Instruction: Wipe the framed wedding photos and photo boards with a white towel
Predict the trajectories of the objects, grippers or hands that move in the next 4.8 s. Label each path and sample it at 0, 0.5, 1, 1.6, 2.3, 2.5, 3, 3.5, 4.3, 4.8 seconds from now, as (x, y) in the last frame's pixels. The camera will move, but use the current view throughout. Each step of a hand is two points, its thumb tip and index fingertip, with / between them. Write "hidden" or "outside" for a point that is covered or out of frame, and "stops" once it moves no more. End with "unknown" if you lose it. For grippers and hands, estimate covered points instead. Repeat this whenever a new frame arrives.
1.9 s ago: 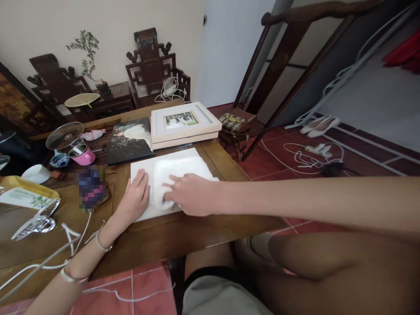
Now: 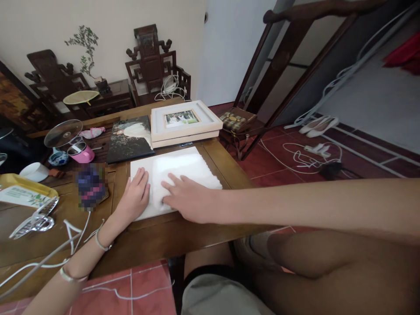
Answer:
white towel: (184, 178) (184, 185) (184, 186) (184, 186) (195, 158) (208, 191) (188, 160) (183, 188) (193, 171) (194, 191)
right hand: (179, 205)/(165, 200) (181, 217)/(169, 211) (180, 216)/(169, 211) (178, 218)/(168, 213) (194, 176)/(184, 176) (204, 206)/(196, 211) (181, 178)/(166, 175) (196, 211)/(186, 216) (205, 202)/(197, 206) unknown

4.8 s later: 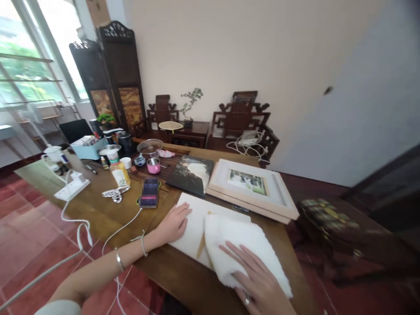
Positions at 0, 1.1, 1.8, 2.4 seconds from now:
white towel: (244, 251) (319, 220) (296, 209) (293, 207)
left hand: (185, 221)/(193, 212) (214, 177)/(194, 163) (209, 178)/(190, 163) (200, 177)/(185, 166)
right hand: (239, 282)/(233, 282) (348, 240)/(338, 237) (314, 220)/(309, 221) (305, 218)/(298, 217)

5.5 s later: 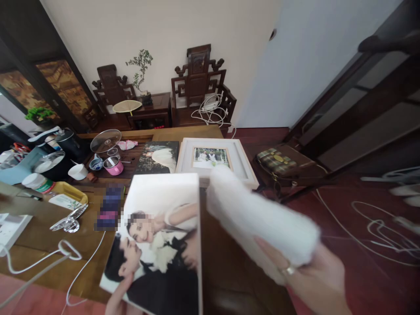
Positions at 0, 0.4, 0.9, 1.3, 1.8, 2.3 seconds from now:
white towel: (257, 220) (221, 254) stops
white photo board with couple close-up: (159, 238) (138, 198) (141, 179) (148, 170) (150, 162) (151, 160)
left hand: (129, 261)/(131, 244) (118, 220)/(119, 205) (126, 196)/(126, 186) (136, 183)/(136, 174) (139, 172)/(136, 168) (141, 185)/(141, 178)
right hand: (251, 239)/(252, 230) (208, 214)/(199, 198) (211, 190)/(197, 180) (197, 188)/(186, 175) (151, 178)/(135, 169) (148, 172)/(134, 168)

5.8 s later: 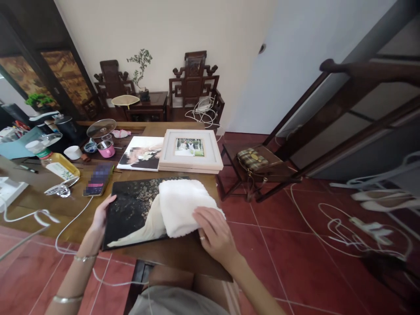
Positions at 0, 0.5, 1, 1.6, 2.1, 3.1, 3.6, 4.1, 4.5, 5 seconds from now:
white towel: (188, 207) (191, 199) (191, 196) (192, 192) (193, 194) (189, 217) (194, 219) (192, 204) (201, 226) (202, 193)
right hand: (204, 227)/(191, 216) (195, 217)/(186, 221) (189, 212)/(182, 212) (191, 205)/(185, 207) (196, 210)/(183, 210) (189, 251)/(175, 241) (199, 250)/(185, 244) (198, 233)/(189, 225) (212, 263)/(197, 255) (196, 214)/(190, 204)

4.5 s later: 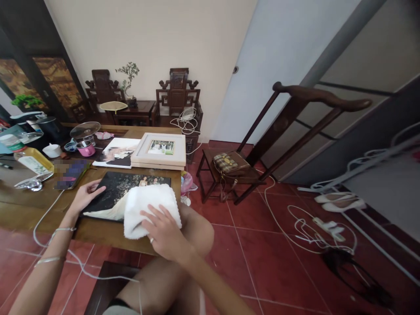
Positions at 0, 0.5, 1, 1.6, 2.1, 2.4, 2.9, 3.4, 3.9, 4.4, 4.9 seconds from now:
white towel: (152, 209) (158, 185) (146, 200) (144, 190) (140, 192) (134, 208) (141, 187) (135, 210) (133, 197) (145, 185) (141, 211)
left hand: (107, 188)/(104, 181) (104, 192)/(101, 181) (104, 187)/(100, 179) (99, 193)/(97, 184) (91, 200)/(88, 188) (89, 199)/(88, 188) (90, 199)/(89, 185) (91, 199)/(92, 185) (95, 194)/(104, 185) (101, 198)/(106, 183) (108, 191)/(109, 183)
right hand: (149, 233)/(139, 227) (149, 199)/(145, 191) (144, 219)/(135, 217) (141, 205)/(134, 200) (136, 206)/(131, 199) (131, 229)/(122, 223) (137, 201)/(131, 194) (132, 231)/(123, 227) (129, 215)/(120, 210) (141, 200)/(134, 196) (142, 233)/(132, 231)

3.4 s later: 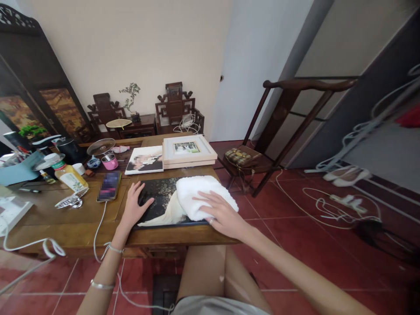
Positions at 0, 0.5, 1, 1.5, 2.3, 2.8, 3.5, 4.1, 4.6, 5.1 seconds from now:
white towel: (205, 197) (196, 187) (200, 176) (207, 199) (194, 192) (196, 178) (194, 174) (193, 173) (188, 191) (179, 200)
left hand: (152, 197)/(147, 184) (152, 193)/(156, 184) (159, 196)/(157, 182) (163, 188)/(159, 182) (160, 185)/(156, 177) (155, 180)/(157, 172) (157, 180)/(157, 172) (158, 183)/(156, 171) (156, 181)/(157, 174) (153, 180)/(156, 172)
right hand: (210, 217)/(198, 216) (199, 204)/(186, 202) (201, 190)/(191, 189) (221, 217)/(210, 218) (199, 203)/(200, 208) (199, 190)/(195, 193) (195, 186)/(190, 189) (196, 185)/(188, 186) (190, 205)/(183, 208) (176, 212)/(177, 215)

